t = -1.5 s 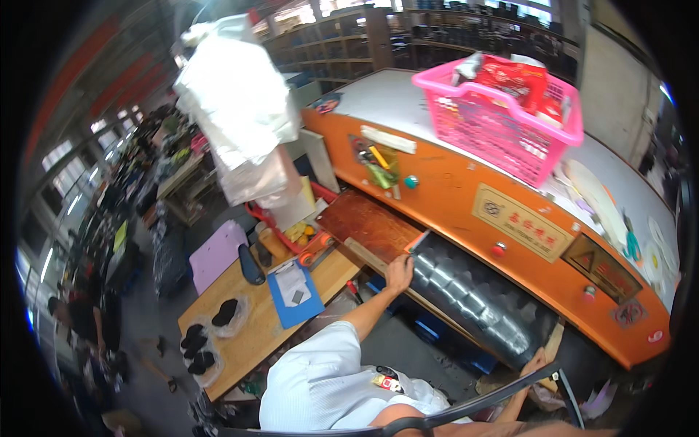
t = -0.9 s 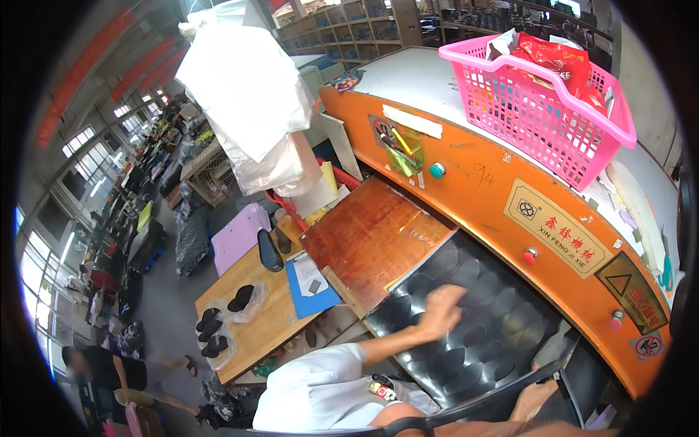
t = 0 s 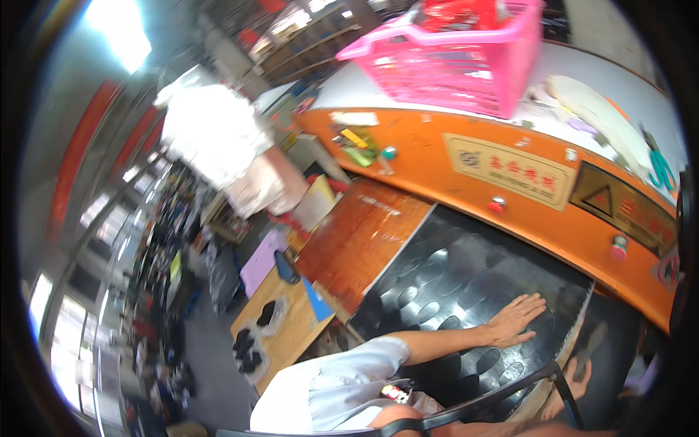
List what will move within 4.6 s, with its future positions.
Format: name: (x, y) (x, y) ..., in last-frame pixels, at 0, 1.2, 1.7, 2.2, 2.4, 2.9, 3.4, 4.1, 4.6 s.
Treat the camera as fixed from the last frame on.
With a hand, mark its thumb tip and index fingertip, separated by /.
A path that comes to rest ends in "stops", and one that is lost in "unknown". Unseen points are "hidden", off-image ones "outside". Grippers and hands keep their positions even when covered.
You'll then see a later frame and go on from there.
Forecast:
large glossy black rubber sheet: (470, 300) (475, 301) (475, 300) (475, 309) (487, 306) (488, 302) (477, 304) (481, 297) (485, 286)
stack of black sole cutouts: hidden hidden hidden (523, 347) (522, 296) (491, 364) (505, 324) (485, 352) (473, 297)
left hand: (530, 335)/(542, 305) (477, 409)/(515, 390) (490, 399)/(515, 392) (523, 360)/(520, 361) (519, 288)/(533, 302) (461, 384)/(494, 379) (516, 320)/(512, 331) (470, 371)/(492, 364) (479, 286)/(486, 298)
right hand: (576, 361)/(584, 359) (510, 389)/(500, 390) (506, 394)/(493, 392) (497, 410)/(495, 404) (495, 402)/(492, 397) (473, 394)/(475, 390) (496, 401)/(495, 392) (480, 386)/(478, 382) (480, 376)/(479, 372)

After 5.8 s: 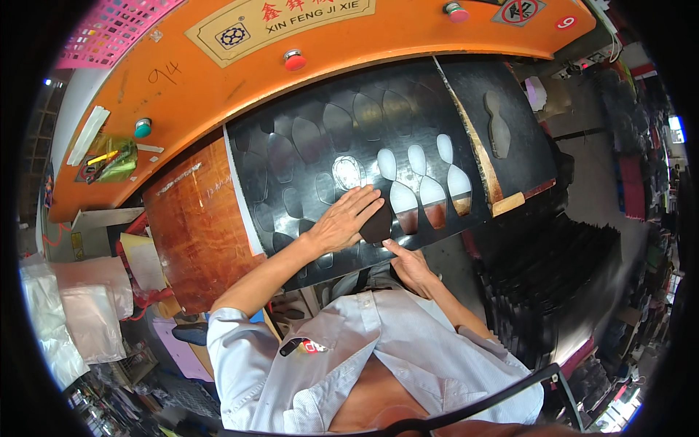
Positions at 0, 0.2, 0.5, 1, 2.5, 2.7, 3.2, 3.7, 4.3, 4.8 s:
large glossy black rubber sheet: (347, 158) (345, 153) (346, 158) (350, 152) (335, 148) (334, 145) (355, 155) (335, 150) (325, 150) (345, 157)
stack of black sole cutouts: (363, 202) (350, 184) (286, 159) (337, 216) (317, 218) (318, 214) (248, 176) (290, 228) (285, 226) (257, 211)
left hand: (362, 228)/(383, 201) (359, 206)/(365, 183) (288, 161)/(294, 142) (329, 253)/(356, 219) (325, 253)/(334, 220) (322, 244)/(335, 218) (249, 173)/(252, 200) (297, 256)/(305, 227) (291, 241)/(295, 214) (273, 214)/(259, 196)
right hand: (387, 240)/(383, 236) (392, 230)/(378, 233) (378, 242)/(375, 236) (357, 254)/(350, 248) (344, 236)/(344, 237) (347, 228)/(347, 231) (346, 239)/(347, 233) (322, 252)/(322, 254) (324, 236)/(321, 237) (330, 252)/(345, 257)

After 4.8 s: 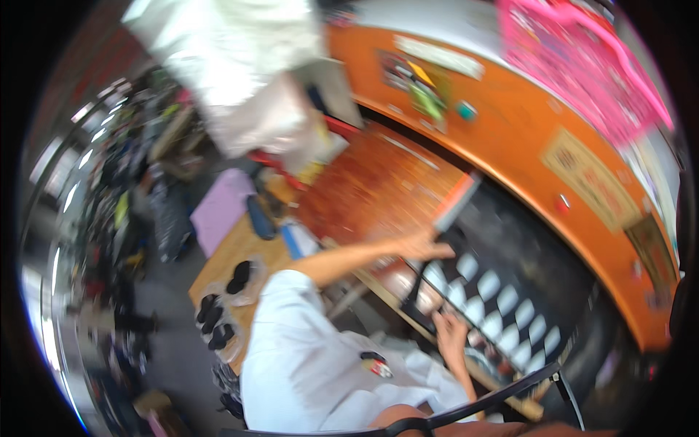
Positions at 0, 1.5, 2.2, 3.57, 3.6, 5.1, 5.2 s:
stack of black sole cutouts: (439, 240) (491, 305) (514, 320) (514, 318) (513, 318) (400, 233) (399, 231)
left hand: (448, 256)/(448, 235) (478, 314)/(505, 291) (495, 324)/(511, 305) (486, 327)/(513, 301) (485, 326)/(509, 299) (390, 251)/(380, 223) (388, 252)/(377, 224)
right hand: (436, 315)/(436, 328) (488, 319)/(497, 307) (503, 329)/(516, 320) (513, 322)/(504, 323) (515, 323)/(505, 325) (533, 389)/(539, 392) (531, 387)/(532, 389)

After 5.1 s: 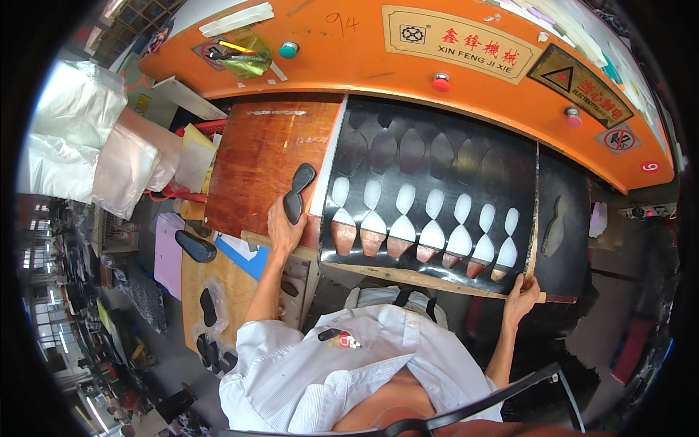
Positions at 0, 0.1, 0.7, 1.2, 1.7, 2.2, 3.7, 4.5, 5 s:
large glossy black rubber sheet: (431, 191) (429, 190) (429, 187) (431, 190) (429, 196) (436, 201) (448, 195) (436, 194) (438, 191)
left hand: (303, 213)/(280, 193) (302, 215)/(278, 195) (308, 181)/(298, 163) (320, 218)/(323, 227) (309, 202)/(310, 212) (417, 221)/(426, 202) (467, 235)/(490, 230) (475, 234)/(485, 228) (457, 228)/(477, 222)
right hand: (522, 275)/(531, 275) (520, 274)/(523, 274) (518, 273)/(514, 276) (513, 266)/(504, 275) (508, 273)/(503, 284) (500, 273)/(496, 273) (469, 273)/(465, 273) (475, 264)/(470, 265) (480, 244)/(477, 239)

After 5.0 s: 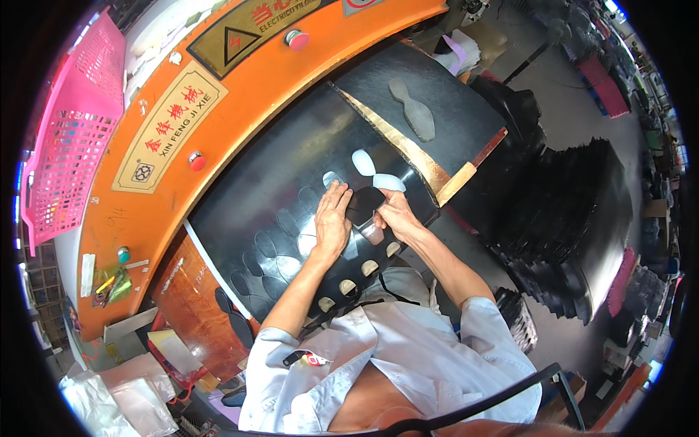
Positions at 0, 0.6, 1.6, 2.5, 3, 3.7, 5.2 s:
stack of black sole cutouts: (358, 203) (352, 207) (302, 200) (337, 207) (268, 190) (333, 233) (336, 214)
left hand: (342, 212)/(349, 191) (338, 209)/(340, 188) (319, 191)/(320, 188) (331, 199)/(328, 186) (277, 178)/(270, 178) (324, 249)/(335, 220) (330, 229)/(338, 208)
right hand: (369, 203)/(364, 201) (366, 195)/(360, 197) (331, 235)/(338, 221) (341, 236)/(348, 225) (343, 239)/(353, 232) (350, 242)/(346, 245) (356, 224)/(354, 235)

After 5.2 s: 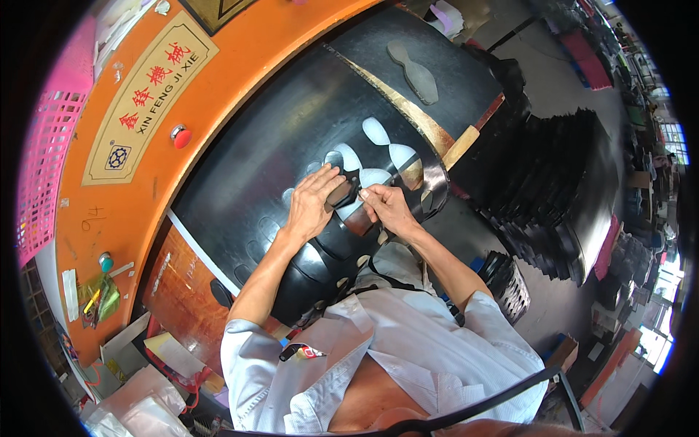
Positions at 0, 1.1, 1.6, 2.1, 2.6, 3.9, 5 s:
stack of black sole cutouts: (339, 184) (318, 174) (317, 173) (318, 180) (342, 199) (347, 201) (351, 222)
left hand: (333, 201)/(340, 177) (335, 173)/(330, 170) (333, 172)/(328, 172) (334, 182)/(331, 175) (311, 202)/(300, 180) (341, 190)/(335, 184) (364, 213)/(362, 195)
right hand: (361, 193)/(359, 205) (350, 192)/(350, 202) (343, 185)/(342, 198) (348, 173)/(339, 191) (331, 183)/(327, 176) (335, 164)/(336, 170) (337, 174)/(352, 177)

